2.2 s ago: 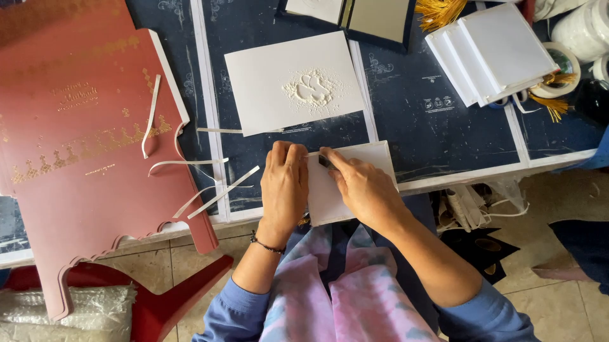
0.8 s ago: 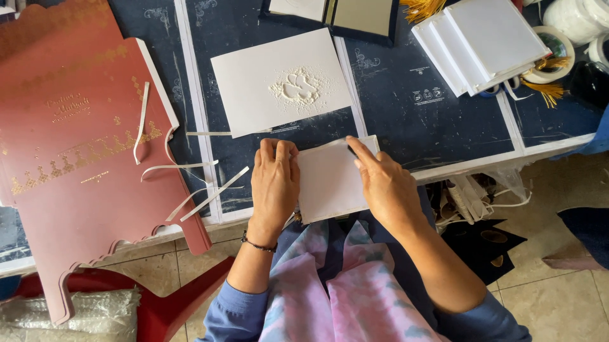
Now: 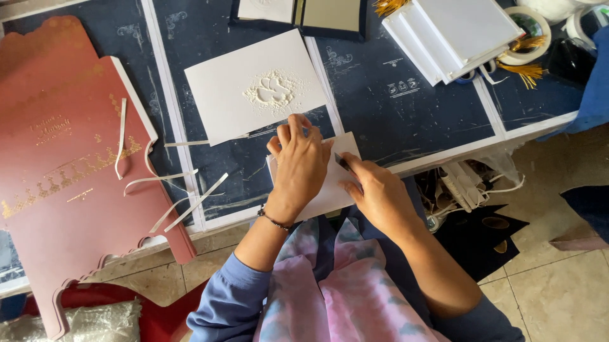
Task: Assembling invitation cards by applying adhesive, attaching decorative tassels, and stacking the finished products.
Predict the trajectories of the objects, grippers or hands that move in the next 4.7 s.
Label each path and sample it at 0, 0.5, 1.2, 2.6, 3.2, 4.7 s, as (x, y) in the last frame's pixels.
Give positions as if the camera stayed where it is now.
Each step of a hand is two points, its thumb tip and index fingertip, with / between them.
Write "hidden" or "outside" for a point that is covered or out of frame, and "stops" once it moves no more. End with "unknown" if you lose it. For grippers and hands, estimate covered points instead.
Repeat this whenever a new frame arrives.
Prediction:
pink craft knife: (349, 169) (352, 169) (377, 166) (364, 152) (360, 151) (343, 172)
left hand: (328, 145)/(317, 149) (328, 135)/(323, 144) (339, 142)/(330, 137) (341, 141)/(341, 141) (339, 140)/(342, 142) (272, 110)/(288, 96)
right hand: (343, 183)/(340, 158) (343, 185)/(342, 159) (372, 170)/(365, 163) (365, 161)/(359, 140) (365, 166)/(355, 143) (341, 177)/(336, 161)

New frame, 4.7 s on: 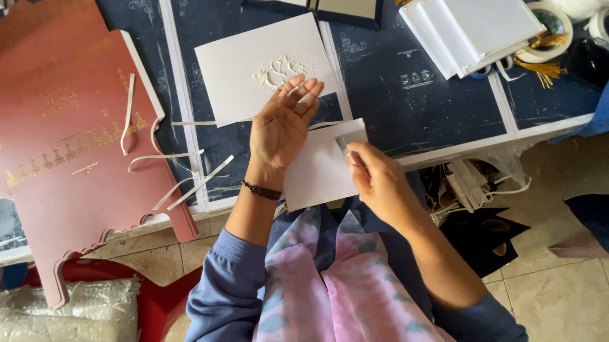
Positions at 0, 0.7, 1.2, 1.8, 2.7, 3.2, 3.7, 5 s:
pink craft knife: (354, 158) (305, 170) (292, 158) (292, 157) (406, 105) (410, 118) stops
white tape backing strip: (324, 124) (309, 122) (272, 113) (262, 117) (133, 144) (112, 114) stops
left hand: (285, 92)/(302, 78) (279, 142)/(277, 136) (273, 136)/(271, 136) (271, 139)/(268, 142) (142, 153)/(143, 151) (309, 211)/(292, 176) (307, 208)/(291, 174) (304, 206)/(291, 174)
right hand: (350, 164)/(346, 148) (309, 177)/(296, 166) (298, 166)/(287, 156) (294, 163)/(285, 153) (399, 106)/(403, 97) (297, 99)/(295, 71) (266, 106)/(260, 80) (361, 166)/(354, 123)

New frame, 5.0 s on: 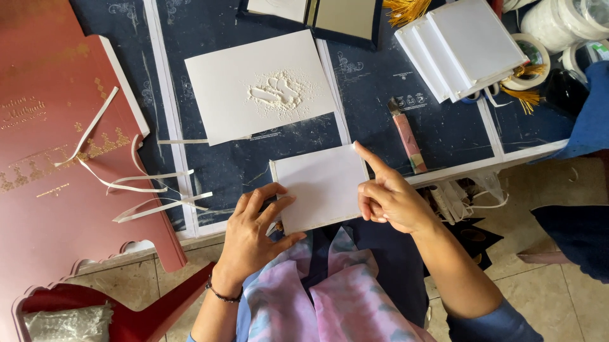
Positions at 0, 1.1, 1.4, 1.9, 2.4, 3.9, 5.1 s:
left hand: (306, 231)/(292, 198) (301, 233)/(292, 201) (301, 234)/(292, 199) (300, 234)/(291, 200) (301, 234)/(291, 200) (304, 232)/(295, 200) (294, 220)/(303, 200)
right hand: (362, 188)/(354, 144) (313, 156)/(296, 124) (302, 122)/(284, 96) (309, 110)/(290, 101) (307, 173)/(275, 161) (356, 171)/(334, 149) (407, 185)/(389, 165)

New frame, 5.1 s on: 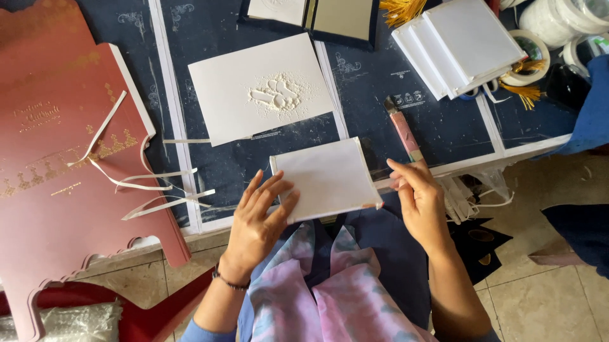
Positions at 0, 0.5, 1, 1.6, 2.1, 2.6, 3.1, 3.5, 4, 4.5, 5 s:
white card with gold tassel: (325, 181) (298, 153) (295, 187) (295, 180) stops
left hand: (291, 213)/(299, 195) (236, 151)/(243, 158) (252, 193)/(249, 174) (254, 214)/(236, 164) (219, 224)/(236, 194) (250, 232)/(246, 238) (242, 207)/(231, 202) (241, 201)/(237, 204) (247, 192)/(235, 178) (187, 207)/(191, 196) (252, 237)/(254, 233)
right hand: (403, 179)/(385, 160) (402, 181)/(388, 163) (308, 125)/(288, 107) (322, 126)/(311, 106) (365, 227)/(339, 192) (290, 265)/(268, 223) (317, 212)/(304, 170) (289, 203)/(281, 161) (285, 204)/(283, 152) (286, 204)/(283, 150) (290, 266)/(269, 218)

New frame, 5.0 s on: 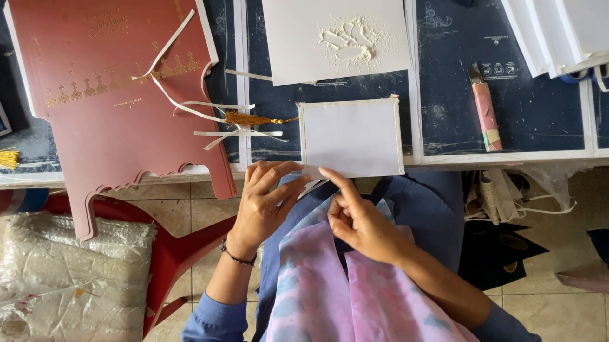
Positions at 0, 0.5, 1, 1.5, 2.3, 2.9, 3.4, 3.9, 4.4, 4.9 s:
left hand: (303, 186)/(307, 182) (304, 180)/(307, 181) (321, 184)/(319, 178) (319, 181)/(320, 182) (319, 176)/(319, 176) (322, 176)/(323, 173) (317, 169)/(320, 178) (317, 171)/(321, 177) (317, 172)/(318, 168) (324, 173)/(327, 167)
right hand: (333, 223)/(323, 171) (339, 207)/(314, 176) (343, 207)/(326, 180) (404, 161)/(408, 121) (422, 46)/(398, 52) (408, 209)/(415, 158) (373, 207)/(392, 167) (396, 200)/(415, 164) (334, 207)/(333, 171) (433, 193)/(448, 163)

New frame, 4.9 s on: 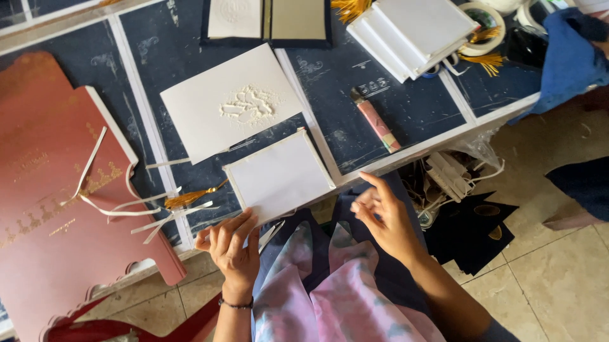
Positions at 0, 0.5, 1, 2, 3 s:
white card with gold tassel: (279, 176) (276, 195) (477, 40) (432, 21) (432, 21)
left hand: (255, 224)/(256, 218) (250, 243)/(247, 242) (220, 217)/(226, 208) (227, 212)/(235, 207) (224, 215)/(231, 209)
right hand: (354, 206)/(358, 176) (318, 187)/(315, 142) (515, 81)/(574, 42) (376, 126)/(380, 98) (373, 124)/(376, 108)

